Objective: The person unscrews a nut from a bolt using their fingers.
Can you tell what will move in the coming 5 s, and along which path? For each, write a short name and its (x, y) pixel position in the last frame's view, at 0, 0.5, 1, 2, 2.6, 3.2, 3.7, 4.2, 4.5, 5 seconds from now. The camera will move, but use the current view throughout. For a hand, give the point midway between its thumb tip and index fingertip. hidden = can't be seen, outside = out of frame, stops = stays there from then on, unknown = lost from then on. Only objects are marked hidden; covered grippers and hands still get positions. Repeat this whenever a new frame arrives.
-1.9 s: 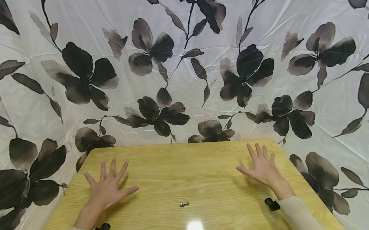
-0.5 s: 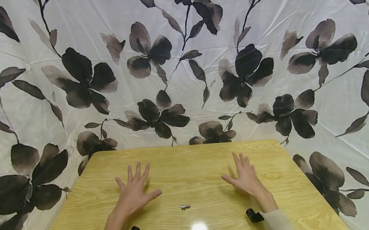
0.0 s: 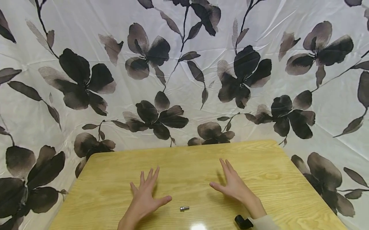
small silver bolt: (185, 209) (185, 209) (185, 209) (185, 209) (184, 210) (184, 204) (185, 187) (184, 173) (184, 175) (184, 176)
small silver hex nut: (183, 209) (183, 209) (183, 209) (183, 209) (183, 210) (183, 204) (185, 187) (183, 173) (183, 175) (183, 176)
left hand: (160, 179) (171, 187) (175, 192) (177, 206) (178, 208) (179, 204) (179, 187) (177, 175) stops
right hand: (210, 169) (199, 178) (190, 186) (181, 204) (181, 209) (182, 203) (184, 185) (183, 173) stops

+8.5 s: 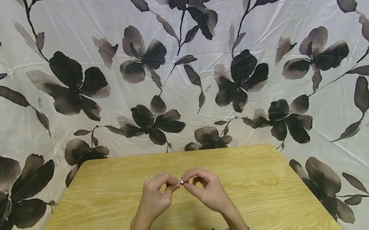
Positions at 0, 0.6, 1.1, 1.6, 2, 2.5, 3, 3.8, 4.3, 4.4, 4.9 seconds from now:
right hand: (179, 181) (177, 181) (177, 181) (180, 174) (177, 180) (175, 179) (177, 175) (175, 179) (177, 174) (178, 172) (175, 179)

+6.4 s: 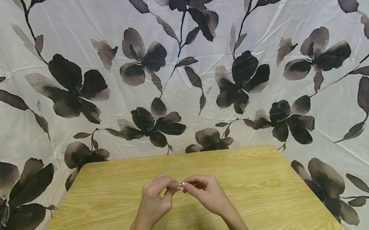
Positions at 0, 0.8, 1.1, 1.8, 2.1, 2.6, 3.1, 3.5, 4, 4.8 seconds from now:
right hand: (177, 183) (180, 183) (182, 176) (179, 183) (180, 182) stops

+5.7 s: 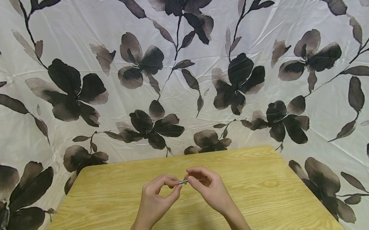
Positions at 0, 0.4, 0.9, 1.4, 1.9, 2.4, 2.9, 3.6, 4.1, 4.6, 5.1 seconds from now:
right hand: (182, 174) (180, 180) (180, 182) (181, 177) (180, 181) (180, 182) (183, 170) (180, 180) (180, 179) (183, 175) (181, 180)

